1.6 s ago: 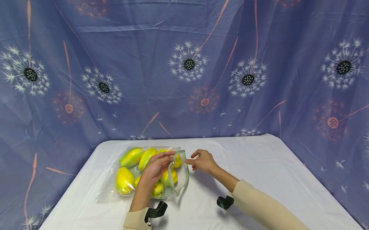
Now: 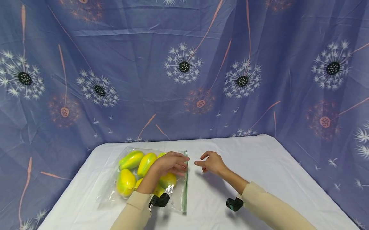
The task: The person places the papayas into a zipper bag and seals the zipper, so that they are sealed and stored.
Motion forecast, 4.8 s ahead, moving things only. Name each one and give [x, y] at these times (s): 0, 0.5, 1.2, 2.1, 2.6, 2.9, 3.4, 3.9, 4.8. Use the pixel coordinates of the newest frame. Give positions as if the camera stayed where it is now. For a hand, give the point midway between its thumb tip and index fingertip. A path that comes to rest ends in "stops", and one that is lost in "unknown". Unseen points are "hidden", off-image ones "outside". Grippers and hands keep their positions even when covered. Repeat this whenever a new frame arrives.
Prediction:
left hand: [188, 161] [187, 143] [184, 152] [184, 150] [184, 149] [184, 148] [182, 147] [182, 144] [181, 140]
right hand: [198, 163] [199, 163] [194, 162] [189, 153] [185, 152] [185, 151] [185, 161] [188, 174] [193, 193]

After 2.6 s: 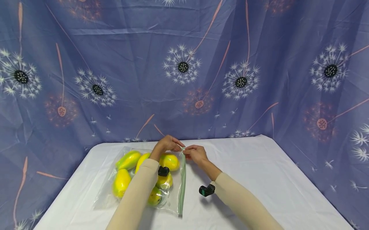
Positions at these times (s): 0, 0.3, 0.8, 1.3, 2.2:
left hand: [182, 150] [182, 149] [180, 148] [181, 144] [179, 140]
right hand: [183, 152] [183, 152] [183, 162] [186, 175] [191, 193]

